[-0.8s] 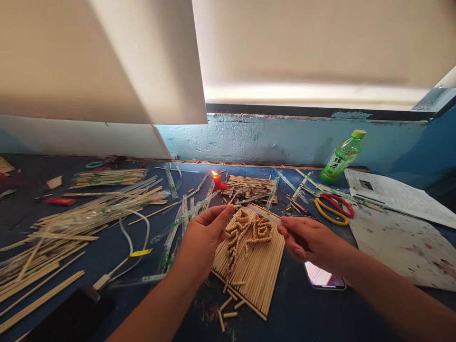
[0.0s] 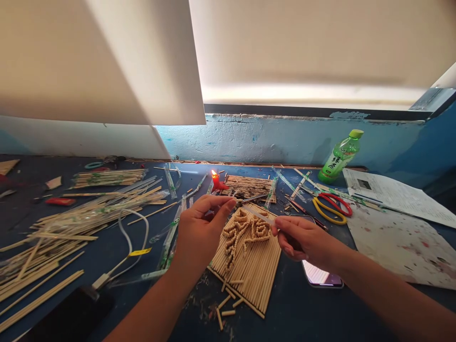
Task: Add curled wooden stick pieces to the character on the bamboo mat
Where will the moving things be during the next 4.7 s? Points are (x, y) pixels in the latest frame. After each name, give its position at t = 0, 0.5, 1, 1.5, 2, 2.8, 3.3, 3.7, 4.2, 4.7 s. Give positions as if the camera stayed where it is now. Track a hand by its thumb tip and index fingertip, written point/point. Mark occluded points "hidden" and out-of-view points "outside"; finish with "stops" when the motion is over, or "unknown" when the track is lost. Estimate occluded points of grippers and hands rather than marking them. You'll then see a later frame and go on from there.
translucent hot glue stick: (259, 215) (258, 213) (260, 210) (276, 193) (275, 200) (273, 193) (274, 194) hidden hidden hidden
short wooden stick piece: (236, 201) (237, 198) (237, 197) (226, 195) (228, 198) (238, 212) (240, 215) (248, 224) (239, 216) (238, 215)
left hand: (236, 203)/(235, 202) (236, 203)/(237, 199) (236, 202)/(236, 198) (228, 198)/(226, 200) (232, 200)/(229, 207) (241, 213)/(237, 222) (244, 217)/(240, 226) (251, 224)/(249, 230) (241, 220)/(238, 228) (239, 218)/(235, 226)
right hand: (276, 220)/(275, 236) (272, 224)/(273, 231) (274, 224)/(275, 224) (285, 206)/(285, 206) (278, 221)/(274, 220) (278, 196)/(278, 200) (278, 197)/(277, 197) (251, 232)/(246, 229) (278, 216)/(274, 211) (262, 242)/(259, 244)

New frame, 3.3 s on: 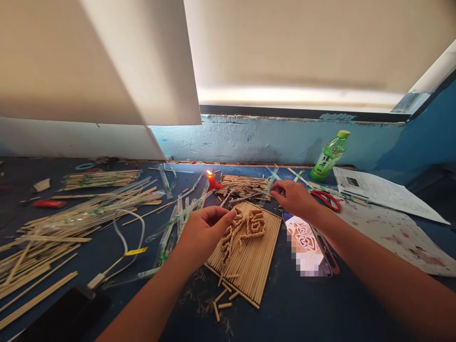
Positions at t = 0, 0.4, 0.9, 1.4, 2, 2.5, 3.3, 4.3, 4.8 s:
short wooden stick piece: (235, 211) (243, 219) (234, 212) (233, 211) (234, 214) (235, 213) (235, 216) stops
left hand: (239, 213)/(235, 221) (246, 219)/(244, 226) (236, 216)/(233, 224) (234, 214)/(230, 222) (235, 216)/(231, 225) (236, 216)/(232, 224) (237, 218)/(233, 226) stops
right hand: (272, 194)/(271, 194) (246, 226)/(241, 224) (271, 211)/(268, 207) (256, 235)/(253, 237) (256, 239)/(254, 237) (264, 229)/(259, 227) (248, 253)/(243, 259) stops

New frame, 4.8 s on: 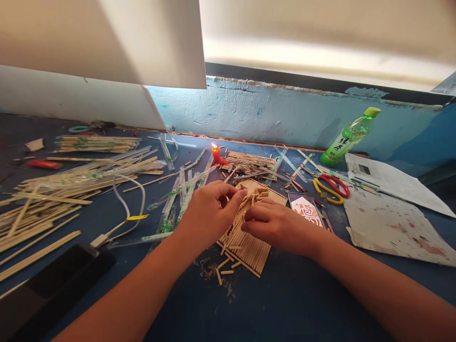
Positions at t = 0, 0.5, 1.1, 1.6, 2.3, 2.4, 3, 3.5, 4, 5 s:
translucent hot glue stick: hidden hidden hidden (284, 178) (280, 175) (281, 171) (308, 130) (287, 147) (239, 147) (233, 147)
short wooden stick piece: hidden hidden hidden hidden hidden hidden hidden hidden (268, 231) (272, 223)
left hand: (246, 194)/(241, 203) (246, 195)/(241, 204) (246, 194)/(240, 204) (246, 192)/(242, 197) (247, 195)/(240, 207) (246, 209)/(235, 225) (244, 252)/(240, 258) (249, 254)/(250, 262) (264, 241)/(268, 244) (268, 226)/(274, 231)
right hand: (250, 230)/(249, 234) (251, 230)/(250, 236) (251, 228)/(249, 233) (290, 178)/(286, 176) (287, 176)/(285, 178) (287, 173)/(286, 176) (313, 148)/(313, 152) (298, 157)/(294, 158) (254, 153)/(248, 157) (242, 151)/(241, 161)

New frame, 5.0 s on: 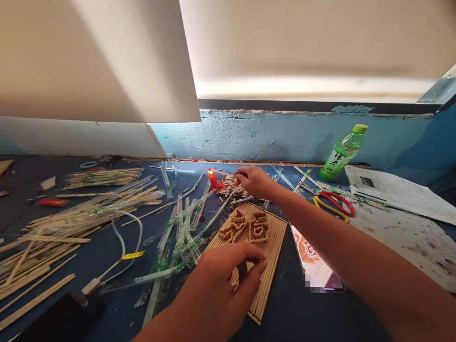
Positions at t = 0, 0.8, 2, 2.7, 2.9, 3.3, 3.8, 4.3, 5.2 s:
translucent hot glue stick: (227, 174) (229, 175) (256, 176) (258, 225) (256, 227) (256, 228) (255, 229) (256, 225) (287, 193)
short wooden stick piece: (265, 261) (267, 264) (245, 230) (229, 208) (229, 209) (230, 211) (230, 210) (228, 209) (225, 208)
left hand: (261, 265)/(268, 271) (262, 270)/(272, 271) (244, 238)/(244, 233) (230, 215)/(227, 212) (231, 215)/(228, 211) (230, 216)/(226, 213) (229, 215)/(226, 212) (229, 214)/(225, 212) (230, 213)/(229, 222)
right hand: (237, 177)/(237, 186) (239, 178)/(237, 186) (271, 183)/(265, 185) (275, 243)/(276, 250) (273, 247)/(275, 256) (275, 247)/(276, 256) (276, 245)/(275, 256) (274, 241)/(275, 251) (291, 197)/(289, 199)

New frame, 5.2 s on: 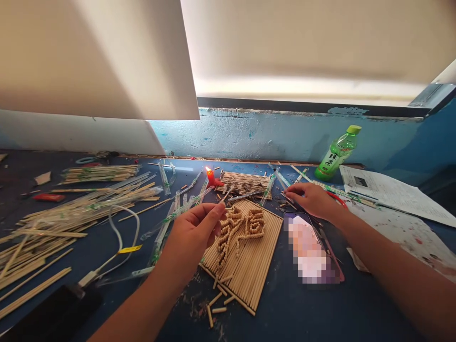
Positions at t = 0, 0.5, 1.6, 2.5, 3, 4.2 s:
translucent hot glue stick: (284, 191) (273, 193) hidden hidden hidden hidden
short wooden stick piece: (223, 202) (227, 207) (243, 223) (236, 216) (232, 216) (232, 220)
left hand: (227, 207)/(227, 216) (229, 210)/(228, 217) (244, 226)/(240, 229) (237, 220)/(236, 227) (235, 220)/(233, 228) (235, 224)/(233, 235)
right hand: (287, 194)/(286, 197) (281, 196)/(278, 199) (258, 221)/(252, 211) (267, 223)/(261, 218) (259, 236)/(253, 234) (242, 262)/(237, 266)

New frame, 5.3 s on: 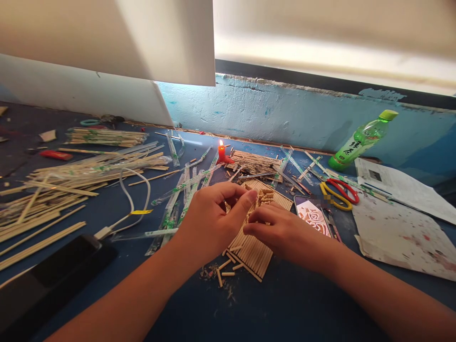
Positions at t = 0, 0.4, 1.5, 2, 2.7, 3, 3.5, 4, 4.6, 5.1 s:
translucent hot glue stick: hidden hidden hidden (280, 181) (288, 178) (286, 176) (287, 174) (297, 159) (307, 147) (301, 143)
left hand: (257, 197)/(253, 209) (256, 196)/(254, 206) (255, 194)/(251, 205) (251, 191)/(246, 203) (234, 253)/(234, 261) (233, 248)/(233, 256) (233, 243)/(231, 252) (231, 241)/(232, 250) (230, 240)/(229, 253) (225, 249)/(229, 257)
right hand: (257, 234)/(247, 238) (256, 232)/(245, 234) (257, 232)/(248, 234) (288, 188)/(278, 186) (296, 184)/(291, 182) (296, 184)/(290, 181) (297, 180)/(291, 181) (301, 171)/(296, 173) (312, 163)/(308, 162) (317, 151)/(312, 152)

